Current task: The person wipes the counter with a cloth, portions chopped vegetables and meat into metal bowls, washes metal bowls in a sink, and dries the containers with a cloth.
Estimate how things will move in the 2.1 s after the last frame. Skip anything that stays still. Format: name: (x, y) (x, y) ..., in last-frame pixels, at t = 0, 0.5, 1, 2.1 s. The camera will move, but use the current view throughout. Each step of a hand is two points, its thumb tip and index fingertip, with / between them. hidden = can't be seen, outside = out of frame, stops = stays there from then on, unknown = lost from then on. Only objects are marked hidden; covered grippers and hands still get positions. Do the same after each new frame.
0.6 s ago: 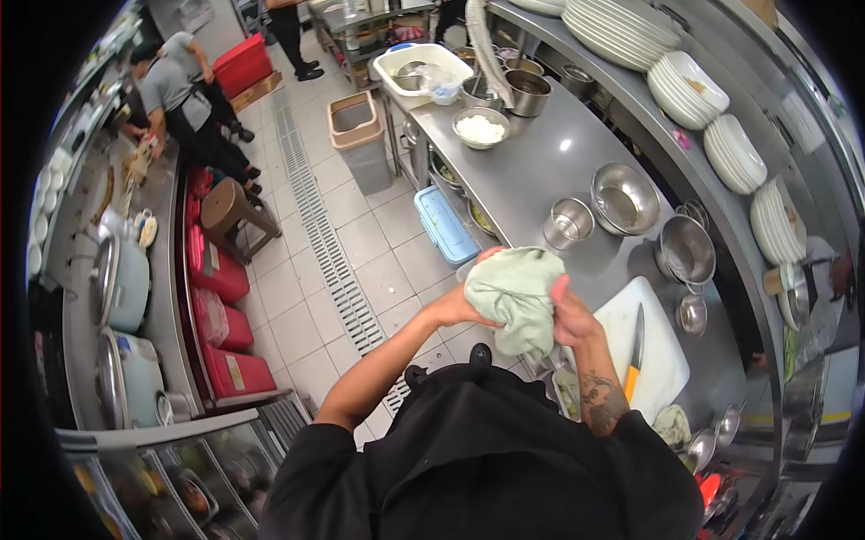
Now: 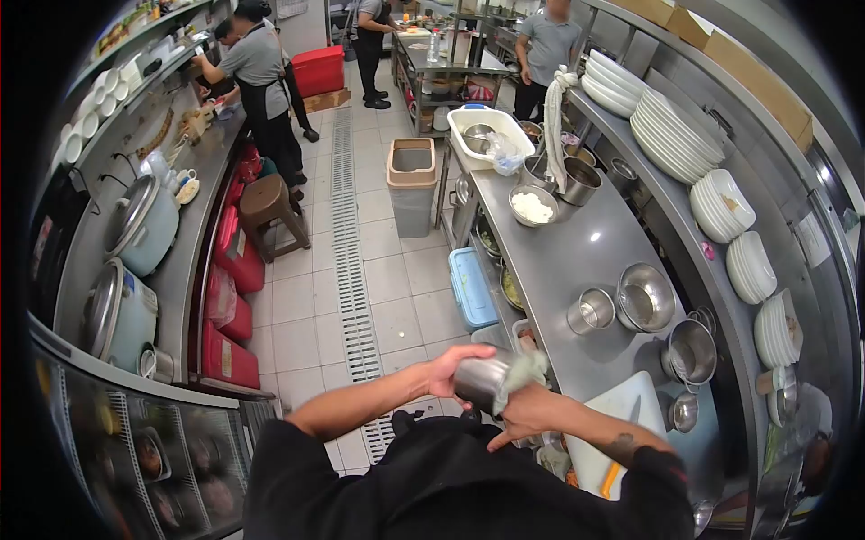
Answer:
light green cloth: (524, 369) (534, 433) (538, 308) (495, 331)
cylindrical steel container: (482, 382) (507, 365) (500, 361) (474, 315)
left hand: (485, 344)/(501, 362) (484, 402)/(511, 354) (503, 284)/(501, 316) (425, 265)/(436, 307)
right hand: (490, 428)/(481, 384) (547, 357)/(495, 332) (529, 338)/(517, 319) (532, 299)/(507, 289)

